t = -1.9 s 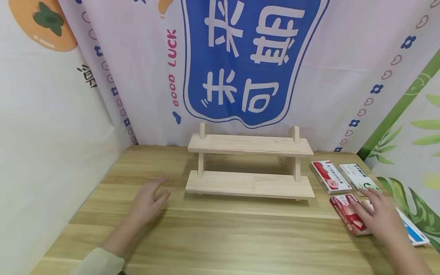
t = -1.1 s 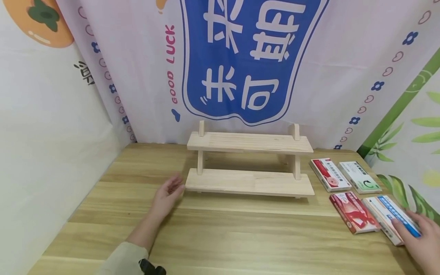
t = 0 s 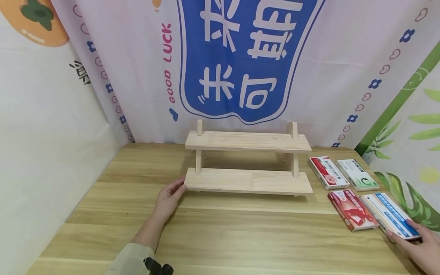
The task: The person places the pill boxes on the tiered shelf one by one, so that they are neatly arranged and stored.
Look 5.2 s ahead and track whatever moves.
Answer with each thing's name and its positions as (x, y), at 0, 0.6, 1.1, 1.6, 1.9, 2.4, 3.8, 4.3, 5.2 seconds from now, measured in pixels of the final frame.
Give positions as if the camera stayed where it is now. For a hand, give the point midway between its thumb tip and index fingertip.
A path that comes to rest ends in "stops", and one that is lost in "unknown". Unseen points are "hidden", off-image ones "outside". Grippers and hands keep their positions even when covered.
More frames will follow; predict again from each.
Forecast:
blue and white pill box: (390, 216) (391, 207) (374, 186) (343, 162) (324, 153) (292, 145) (228, 141) (222, 142) (221, 138)
right hand: (396, 225) (397, 216) (380, 192) (348, 169) (328, 161) (295, 150) (231, 145) (225, 145) (230, 140)

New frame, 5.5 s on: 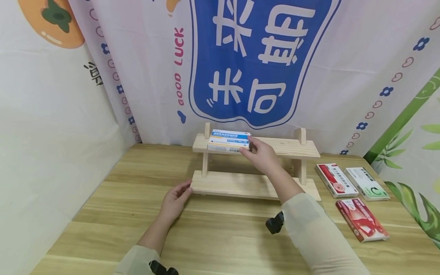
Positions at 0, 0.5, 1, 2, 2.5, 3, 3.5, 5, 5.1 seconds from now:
right hand: (237, 142) (237, 142) (237, 141) (286, 154) (313, 169) (338, 186) (351, 200) (356, 219) (357, 219)

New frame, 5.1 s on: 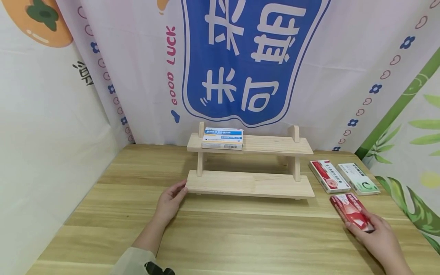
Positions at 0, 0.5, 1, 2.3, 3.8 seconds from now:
red pill box: (353, 212) (355, 205) (351, 189) (315, 150) (271, 145)
right hand: (350, 213) (353, 205) (350, 190) (312, 153) (273, 147)

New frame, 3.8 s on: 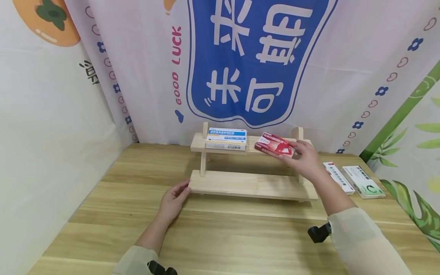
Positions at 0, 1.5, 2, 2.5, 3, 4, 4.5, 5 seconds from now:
white pill box with red stripe: (338, 178) (338, 178) (338, 178) (338, 178) (338, 178) (335, 178) (340, 176) (350, 166)
right hand: (277, 148) (288, 144) (314, 151) (331, 167) (335, 179) (333, 185) (339, 183) (349, 173)

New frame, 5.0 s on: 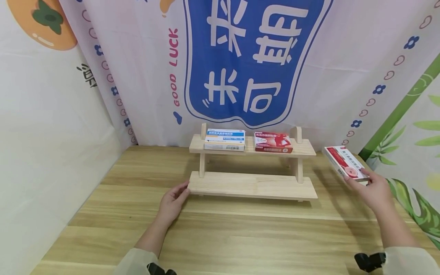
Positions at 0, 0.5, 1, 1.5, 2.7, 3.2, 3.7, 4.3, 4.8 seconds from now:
white pill box with red stripe: (346, 165) (344, 148) (321, 140) (293, 139) (237, 170) (230, 182) (226, 186) (225, 184) (224, 182)
right hand: (348, 172) (349, 158) (328, 150) (302, 149) (248, 178) (239, 188) (234, 191) (235, 189) (235, 186)

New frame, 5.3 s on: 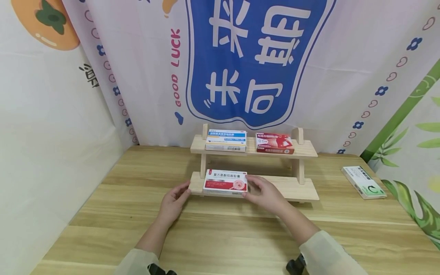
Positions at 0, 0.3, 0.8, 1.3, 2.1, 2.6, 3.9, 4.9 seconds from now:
white and green pill box: (364, 183) (364, 183) (364, 183) (364, 183) (361, 180) (363, 182) (363, 183) (360, 173)
right hand: (237, 184) (247, 182) (272, 178) (303, 176) (354, 179) (365, 185) (366, 191) (366, 185)

